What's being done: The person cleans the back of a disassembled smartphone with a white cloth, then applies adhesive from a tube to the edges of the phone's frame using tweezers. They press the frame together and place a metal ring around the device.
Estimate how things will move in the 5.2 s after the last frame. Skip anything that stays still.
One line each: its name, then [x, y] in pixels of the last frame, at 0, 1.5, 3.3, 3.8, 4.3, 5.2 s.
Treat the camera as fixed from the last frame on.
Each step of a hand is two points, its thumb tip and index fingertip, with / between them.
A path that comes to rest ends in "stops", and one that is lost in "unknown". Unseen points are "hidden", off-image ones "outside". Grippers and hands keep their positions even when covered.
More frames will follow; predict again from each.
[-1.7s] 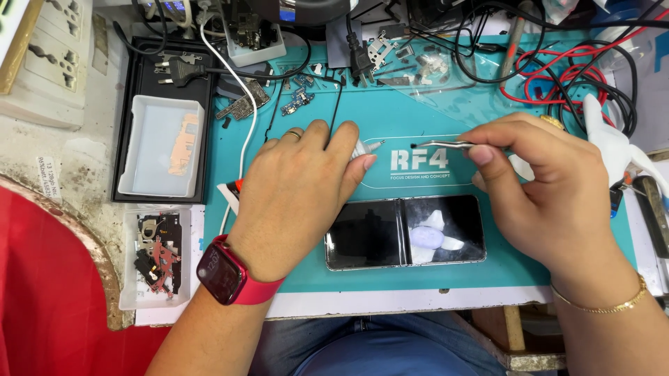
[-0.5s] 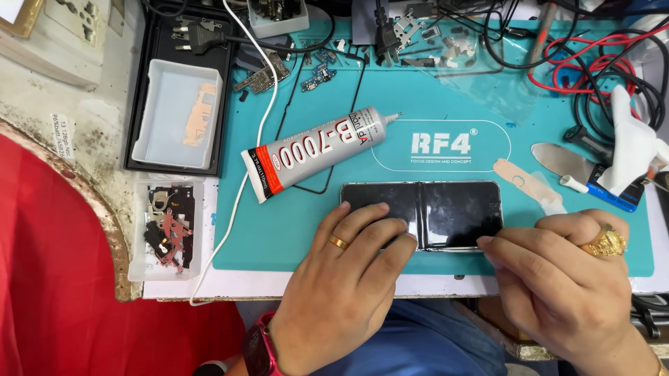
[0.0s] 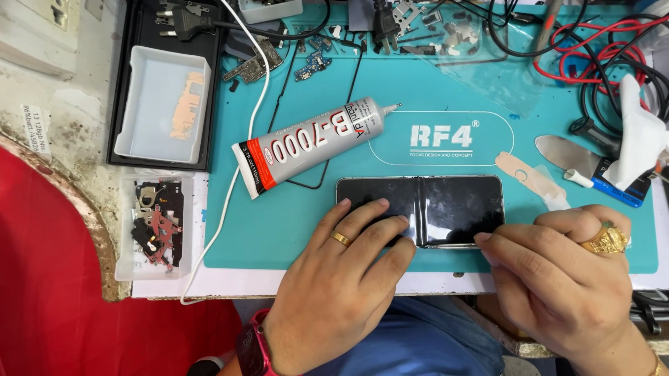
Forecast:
curved metal tweezers: [470, 245] [476, 243] hidden [499, 327] [437, 294] hidden
white cloth: [638, 138] [638, 138] hidden [470, 283] [406, 256] [639, 194]
left hand: [396, 256]/[407, 246] [401, 257]/[415, 245] [427, 337]/[472, 283] [367, 272]/[367, 230] [326, 252]/[317, 221] [349, 150]/[350, 94]

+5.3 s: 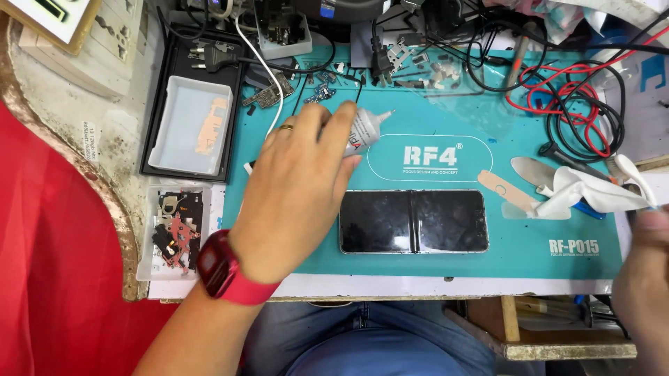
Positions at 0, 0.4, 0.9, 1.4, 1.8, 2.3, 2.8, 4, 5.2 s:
B-7000 glue tube: [319, 148] [287, 250] [288, 253] stops
white cloth: [591, 191] [571, 191] stops
thin black phone bezel frame: [326, 104] [326, 104] [326, 104] [312, 130] [305, 130] [307, 129] [300, 135] [386, 152] [399, 155]
left hand: [353, 159]/[352, 111] [300, 278]/[325, 213] [305, 278]/[317, 228] [288, 226]/[291, 211] [302, 184]/[299, 197] [305, 190]/[296, 197] [260, 202]/[282, 212] [304, 163]/[324, 175] [296, 170]/[313, 178]
right hand: [651, 206]/[633, 231] [581, 225]/[601, 217] [397, 97]/[393, 92] [357, 76]/[356, 77] [360, 72]/[364, 75] [362, 66]/[371, 75] [370, 78]/[380, 79] [474, 163]/[472, 177] [477, 133]/[473, 133]

